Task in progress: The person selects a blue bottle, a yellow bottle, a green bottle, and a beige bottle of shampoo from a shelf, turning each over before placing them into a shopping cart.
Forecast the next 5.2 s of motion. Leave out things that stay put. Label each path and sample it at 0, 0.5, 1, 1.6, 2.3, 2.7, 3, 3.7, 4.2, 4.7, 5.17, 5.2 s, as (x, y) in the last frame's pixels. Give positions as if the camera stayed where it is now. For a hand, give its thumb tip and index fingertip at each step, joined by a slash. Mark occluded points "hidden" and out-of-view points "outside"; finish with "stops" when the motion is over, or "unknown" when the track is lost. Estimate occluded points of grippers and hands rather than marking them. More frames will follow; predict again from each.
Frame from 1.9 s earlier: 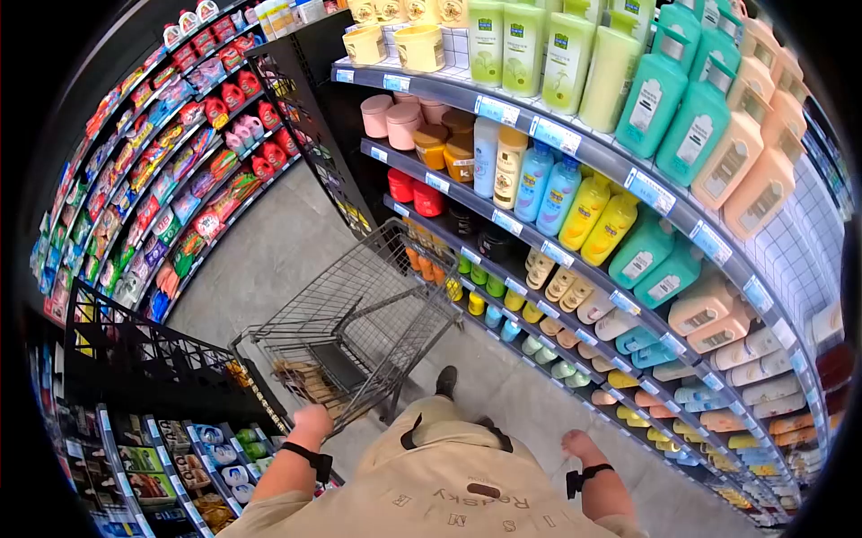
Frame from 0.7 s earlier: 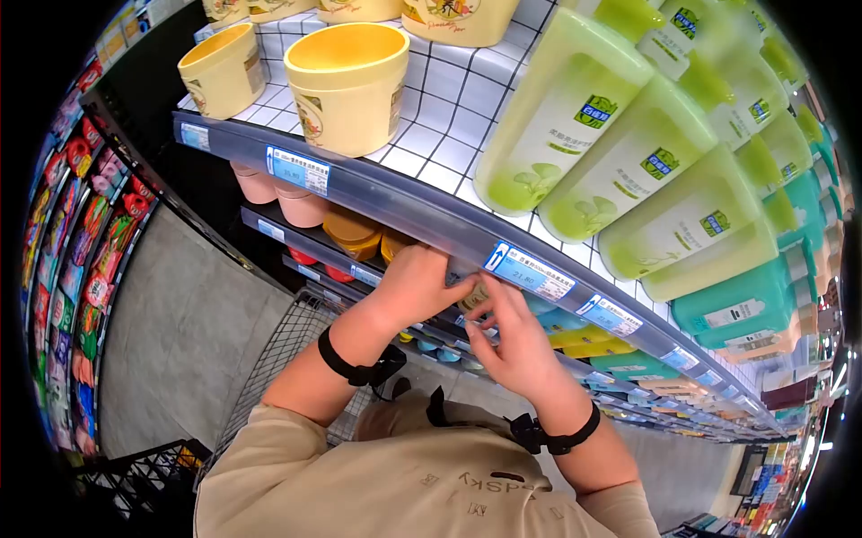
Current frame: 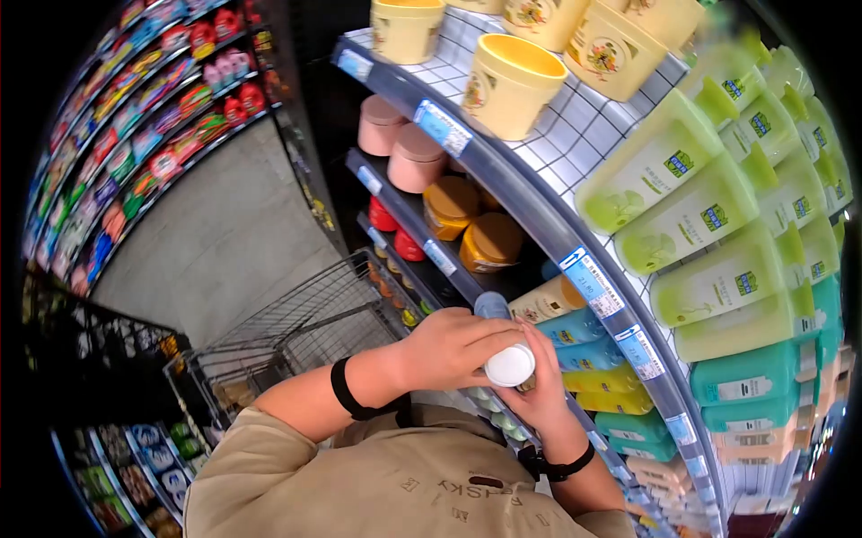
pale blue bottle with white cap: (501, 336) (438, 432) (378, 460) (280, 463) (307, 420) (316, 409) (320, 407) (314, 419) (314, 419) (314, 419) hidden hidden
left hand: (500, 371)/(521, 333) (466, 473)/(454, 444) (348, 486)/(332, 461) (253, 500)/(245, 479) (293, 428)/(282, 425) (320, 423)/(305, 415) (321, 423)/(308, 413) (278, 425)/(274, 415) (261, 447)/(260, 436) (328, 435)/(330, 421) (454, 440)/(459, 422) (460, 440)/(466, 422)
right hand: (494, 375)/(521, 320) (442, 459)/(429, 427) (415, 478)/(405, 459) (293, 441)/(287, 435) (317, 413)/(319, 412) (319, 428)/(326, 427) (319, 425)/(329, 430) (334, 381)/(335, 380) (419, 439)/(414, 431) (477, 474)/(473, 461) (537, 485)/(534, 469) (539, 484)/(535, 469)

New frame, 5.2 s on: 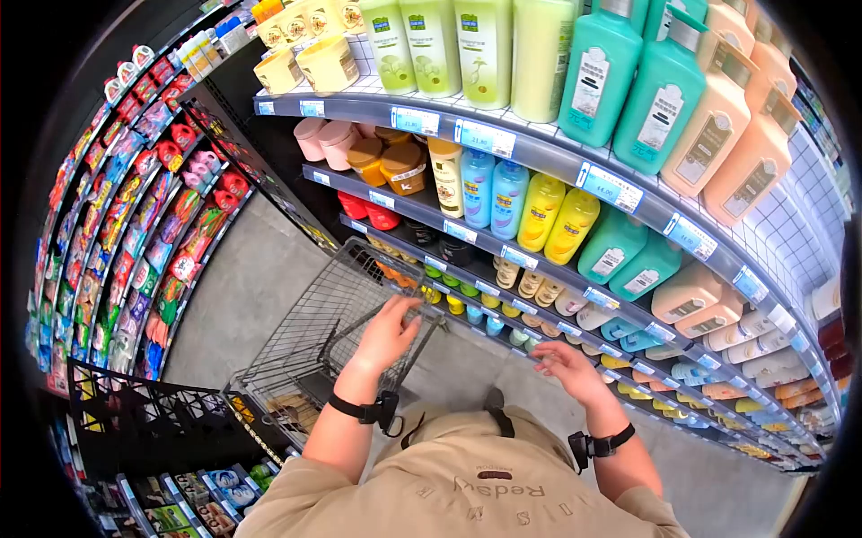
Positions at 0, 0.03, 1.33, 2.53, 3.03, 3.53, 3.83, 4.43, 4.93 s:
cream bottle with orange cap: (447, 178) (447, 178) (445, 181) (364, 356) (298, 411) (302, 404) (318, 383) (343, 374) (341, 379)
left hand: (419, 318)/(418, 301) (423, 316)/(422, 298) (449, 173)/(441, 157) (346, 358)/(323, 321) (258, 412)/(253, 405) (278, 422)/(280, 417) (296, 390)/(294, 390) (348, 383)/(342, 388) (348, 386)/(343, 390)
right hand: (546, 361)/(536, 345) (547, 359)/(536, 343) (453, 201)/(461, 156) (405, 390)/(403, 367) (323, 407)/(328, 400) (316, 367)/(318, 372) (334, 362)/(339, 362) (342, 382)/(344, 386) (355, 369)/(363, 370)

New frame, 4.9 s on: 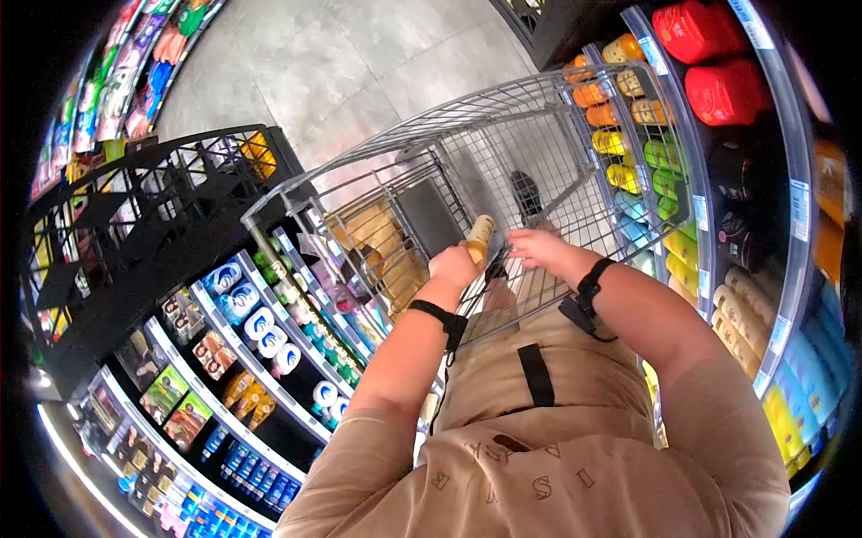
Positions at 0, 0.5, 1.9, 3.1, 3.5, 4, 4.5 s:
blue bottle with blue cap: (816, 352) (816, 352) (816, 352) (803, 369) (792, 406) (681, 450) (590, 460)
left hand: (485, 258)/(465, 245) (415, 303)/(410, 283) (734, 430)/(751, 419) (810, 411)/(824, 393) (781, 445)/(807, 444) (685, 508)/(719, 501) outside/(601, 530)
right hand: (509, 239)/(508, 229) (596, 272)/(587, 256) (700, 463)/(713, 448) unknown

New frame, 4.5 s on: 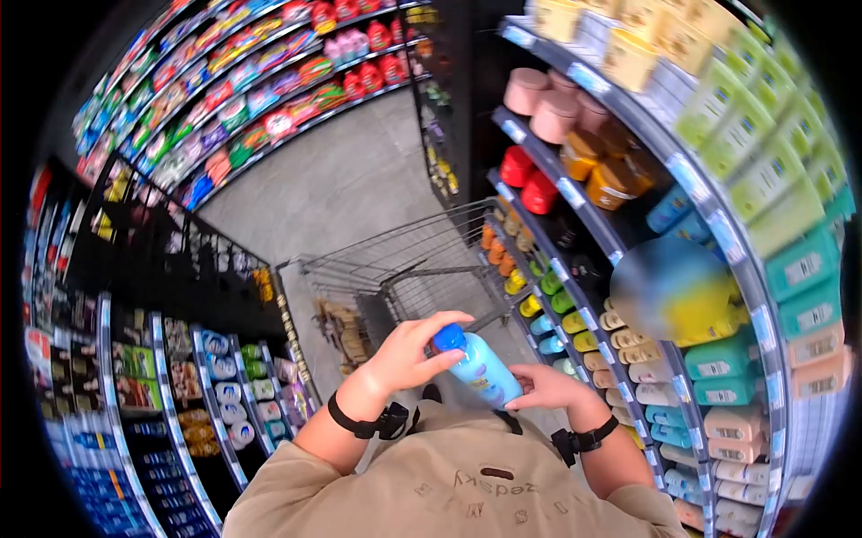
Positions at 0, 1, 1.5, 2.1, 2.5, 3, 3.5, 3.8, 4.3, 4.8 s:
blue bottle with blue cap: (478, 366) (378, 339) (398, 303) (409, 320) (404, 312) (402, 319) stops
left hand: (461, 355)/(465, 317) (337, 330)/(335, 323) (396, 295)/(390, 291) (406, 318)/(397, 313) (394, 308)/(390, 306) (332, 320)/(336, 312) (359, 337)/(364, 329) (418, 333)/(423, 327) (578, 350)/(582, 338) (627, 311)/(641, 297)
right hand: (505, 407)/(496, 382) (414, 318)/(412, 333) (415, 302)/(412, 302) (418, 311)/(415, 312) (432, 305)/(433, 310) (461, 311)/(455, 309) (530, 368)/(524, 363) (559, 391)/(553, 382) (635, 435)/(632, 424) (661, 414)/(665, 393)

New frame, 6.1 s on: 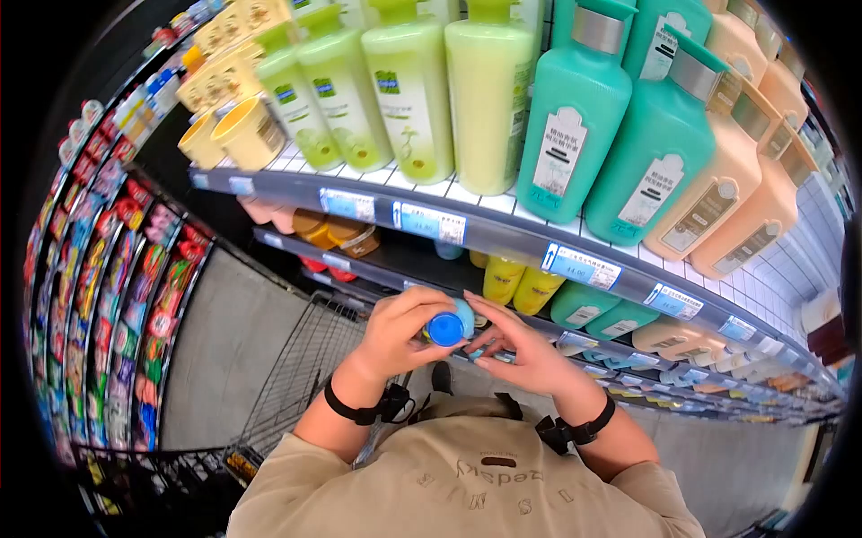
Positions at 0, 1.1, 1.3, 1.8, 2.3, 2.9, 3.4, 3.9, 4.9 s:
blue bottle with blue cap: (451, 323) (318, 511) (304, 528) (287, 507) (293, 448) (321, 418) (320, 418) (320, 426) (320, 426)
left hand: (458, 340)/(451, 309) (285, 521)/(273, 509) (262, 533)/(253, 520) (254, 521)/(252, 521) (263, 452)/(260, 449) (309, 418)/(305, 417) (318, 420)/(312, 420) (285, 449)/(284, 445) (307, 472)/(306, 460)
right hand: (480, 361)/(470, 301) (353, 527)/(348, 509) outside/(331, 521) (284, 485)/(294, 492) (300, 425)/(308, 430) (325, 435)/(325, 426) (326, 421)/(333, 415) (329, 402)/(334, 403) (429, 442)/(425, 433)

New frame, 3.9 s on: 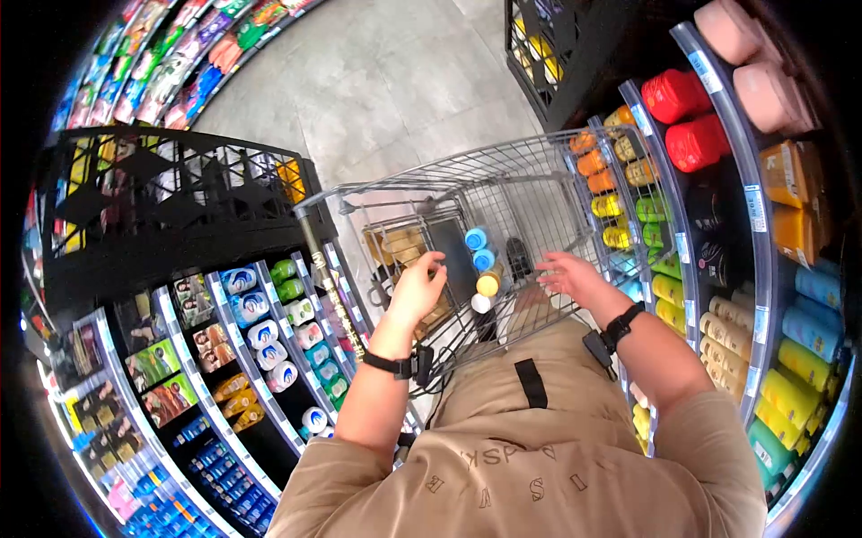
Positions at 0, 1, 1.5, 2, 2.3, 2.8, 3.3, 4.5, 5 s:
yellow bottle: (791, 395) (791, 395) (791, 395) (791, 395) (791, 395) (778, 408) (770, 452) (515, 424) (462, 364)
left hand: (443, 266)/(440, 253) (526, 385)/(535, 365) (712, 424)/(721, 412) (771, 445)/(788, 434) (795, 426)/(813, 409) (792, 417)/(799, 406) (766, 471)/(785, 467) (472, 443)/(454, 421) (397, 361)/(390, 354)
right hand: (553, 256)/(544, 252) (642, 425)/(641, 410) (690, 472)/(697, 458) (723, 489)/(742, 470) (755, 478)/(785, 453) (769, 461)/(795, 440) (750, 474)/(782, 450) (550, 455)/(548, 424) (513, 372)/(500, 352)

